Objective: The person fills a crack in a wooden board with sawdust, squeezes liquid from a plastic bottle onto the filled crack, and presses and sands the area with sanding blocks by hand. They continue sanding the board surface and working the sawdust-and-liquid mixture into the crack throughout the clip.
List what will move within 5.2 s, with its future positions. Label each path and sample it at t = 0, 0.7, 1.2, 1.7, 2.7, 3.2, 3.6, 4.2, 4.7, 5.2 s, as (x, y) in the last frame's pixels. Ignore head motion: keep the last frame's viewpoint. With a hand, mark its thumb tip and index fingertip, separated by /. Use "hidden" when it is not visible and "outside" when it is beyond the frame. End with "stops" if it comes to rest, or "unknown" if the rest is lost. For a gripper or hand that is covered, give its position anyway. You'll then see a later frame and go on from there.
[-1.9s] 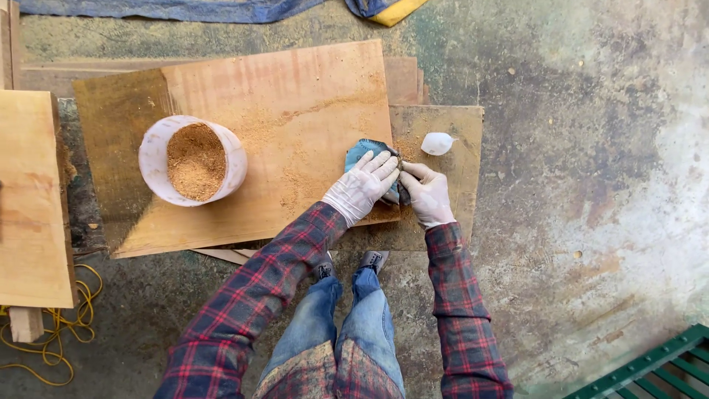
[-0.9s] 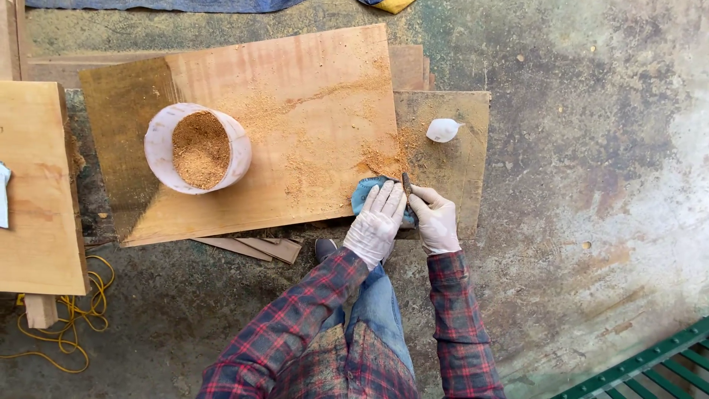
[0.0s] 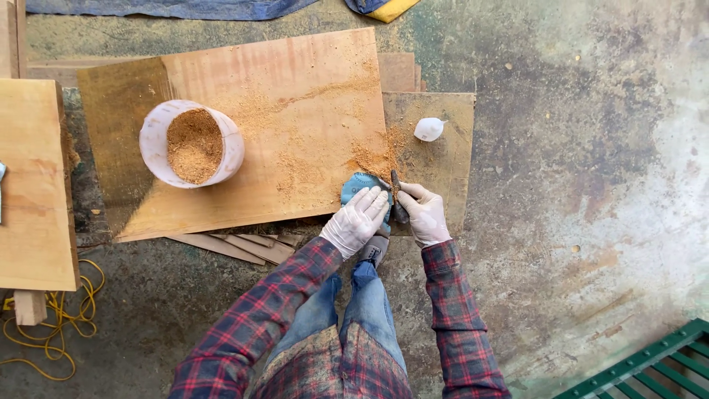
larger folded blue sandpaper pad: (366, 197) (369, 199) (370, 190) (371, 186) (366, 181) (372, 194) (377, 191) (361, 158) (361, 156) (354, 139)
smaller dark blue sandpaper piece: (398, 195) (398, 194) (397, 192) (398, 191) (402, 193) (402, 190) (401, 188) (401, 177) (395, 157) (398, 160)
left hand: (377, 220)/(387, 199) (384, 215)/(391, 193) (385, 212)/(393, 187) (385, 208)/(393, 187) (369, 206)/(373, 192) (384, 215)/(393, 191) (387, 212)/(396, 191) (371, 175)/(379, 150) (373, 175)/(380, 154) (367, 153)/(377, 129)
right hand: (398, 192)/(395, 183) (398, 191)/(395, 183) (398, 192)/(395, 184) (398, 191)/(396, 183) (401, 191)/(399, 182) (401, 189)/(399, 181) (401, 189)/(398, 181) (401, 173)/(399, 166) (395, 154)/(393, 146) (397, 155)/(394, 146)

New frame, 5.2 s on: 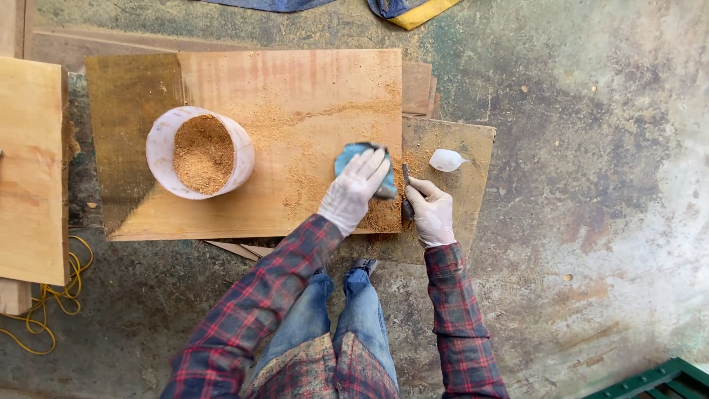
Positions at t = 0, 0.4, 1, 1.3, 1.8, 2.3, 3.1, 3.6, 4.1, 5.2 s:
larger folded blue sandpaper pad: (366, 168) (384, 188) (281, 182) (282, 180) (285, 179) (286, 179) (283, 179) (284, 180) stops
smaller dark blue sandpaper piece: (407, 192) (409, 187) (393, 175) (385, 173) (356, 208) (370, 216) (351, 217) (379, 221) (408, 223) (390, 183)
left hand: (377, 184)/(390, 161) (391, 207)/(406, 186) (286, 200)/(297, 172) (287, 197)/(296, 171) (290, 197)/(297, 169) (289, 196)/(297, 169) (289, 196)/(297, 169) (286, 200)/(299, 170) (297, 199)/(306, 168) (299, 199)/(304, 168)
right hand: (406, 187)/(404, 177) (409, 187)/(407, 178) (393, 189)/(387, 174) (387, 186)/(380, 173) (359, 226)/(349, 209) (369, 234)/(360, 216) (357, 231)/(345, 213) (377, 242)/(367, 222) (403, 233)/(398, 224) (393, 199)/(384, 184)

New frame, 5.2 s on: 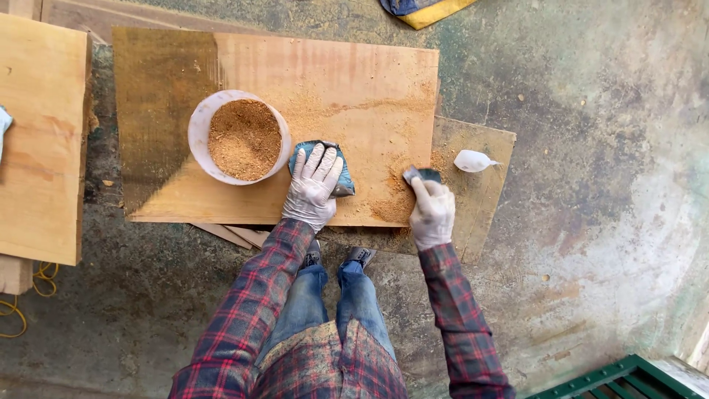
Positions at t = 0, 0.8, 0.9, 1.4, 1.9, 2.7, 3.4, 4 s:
smaller dark blue sandpaper piece: (422, 176) (417, 132) (396, 152) (390, 181) (409, 165) (420, 175) (423, 197) (403, 213)
right hand: (424, 191)/(417, 177) (414, 148)/(406, 137) (401, 165)/(390, 157) (403, 193)/(389, 185) (413, 183)/(407, 171) (411, 185)/(410, 173) (425, 210)/(419, 198) (411, 230)/(406, 217)

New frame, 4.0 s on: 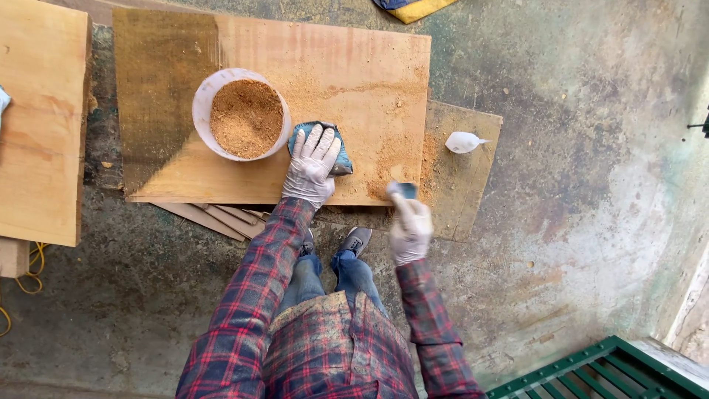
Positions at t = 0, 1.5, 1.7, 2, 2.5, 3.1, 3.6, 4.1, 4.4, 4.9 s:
cracked wooden board: (273, 113) (273, 113) (273, 113) (273, 113) (273, 113) (273, 113) (280, 132) (269, 125) (229, 110) (206, 71)
white plastic tub of sawdust: (241, 114) (241, 114) (241, 114) (241, 114) (241, 114) (216, 138) outside outside stops
larger folded blue sandpaper pad: (320, 149) (323, 149) (281, 181) (265, 192) (283, 233) (234, 182) (35, 184) (121, 238) outside outside
smaller dark blue sandpaper piece: (402, 191) (408, 177) (328, 177) (415, 177) (437, 180) (436, 186) stops
left hand: (328, 168)/(336, 139) (326, 169)/(338, 139) (283, 191)/(292, 165) (274, 213)/(279, 181) (288, 238)/(283, 211) (229, 188)/(212, 164) (29, 184)/(30, 185) (106, 239)/(112, 236) outside outside
right hand: (410, 207)/(405, 192) (397, 190)/(391, 181) (333, 194)/(321, 181) (397, 185)/(395, 173) (429, 187)/(430, 177) (340, 129)/(345, 103) (323, 58)/(338, 42) (320, 59)/(344, 50) (294, 53)/(320, 24) (300, 76)/(334, 49)

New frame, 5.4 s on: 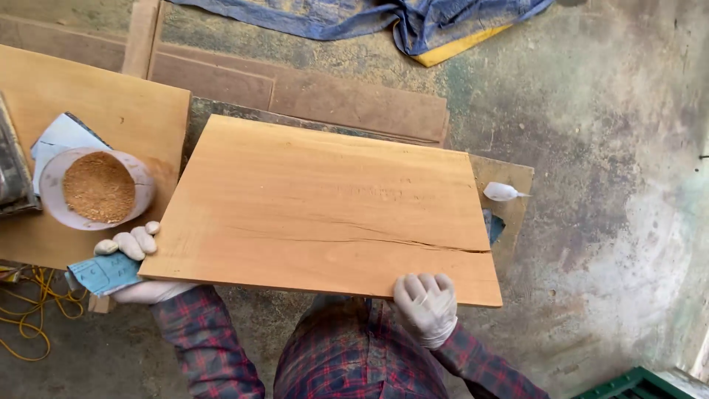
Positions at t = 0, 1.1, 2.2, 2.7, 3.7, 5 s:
cracked wooden board: (330, 211) (338, 190) (355, 183) stops
larger folded blue sandpaper pad: (106, 273) (193, 247) (310, 259) (379, 252) (424, 291) (415, 294)
smaller dark blue sandpaper piece: (494, 226) (494, 226) (512, 209) (485, 175) (488, 225) (517, 215)
left hand: (92, 287)/(118, 250) (174, 245)/(168, 240) (308, 261)/(300, 244) (373, 258)/(376, 239) (414, 261)/(410, 261) (408, 264)/(406, 265)
right hand: (396, 294)/(398, 281) (360, 272)/(358, 270) (510, 224)/(511, 213) (480, 196)/(477, 176) (501, 240)/(493, 223) (532, 231)/(521, 223)

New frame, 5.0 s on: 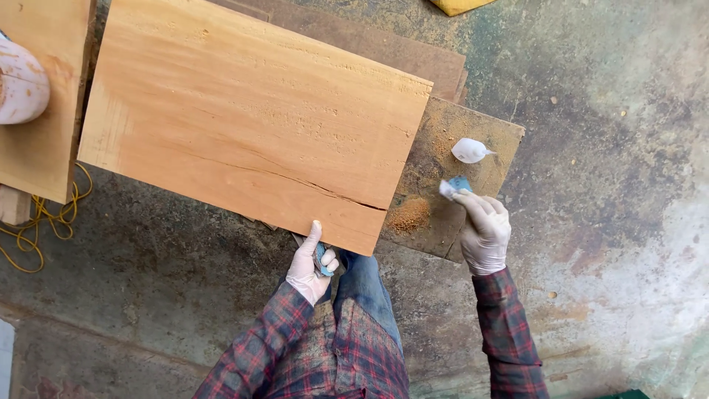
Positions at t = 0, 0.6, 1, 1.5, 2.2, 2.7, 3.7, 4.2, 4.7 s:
larger folded blue sandpaper pad: (320, 258) (319, 272) (369, 301) (386, 247) (397, 193) (383, 197) (403, 248) (395, 228) (405, 222)
smaller dark blue sandpaper piece: (455, 188) (455, 202) (458, 223) (443, 196) (419, 203) (401, 189) (415, 190) (417, 163) (412, 170)
left hand: (315, 223)/(320, 227) (314, 258)/(322, 252) (375, 298)/(376, 287) (394, 249)/(376, 237) (405, 200)/(398, 197) (389, 197)/(382, 196) (408, 243)/(409, 244) (398, 225)/(396, 216) (414, 220)/(410, 213)
right hand: (465, 209)/(452, 197) (466, 216)/(468, 211) (475, 232)/(464, 225) (443, 185)/(440, 173) (422, 196)/(413, 186) (402, 185)/(391, 176) (430, 183)/(415, 175) (430, 162)/(408, 155) (423, 168)/(412, 163)

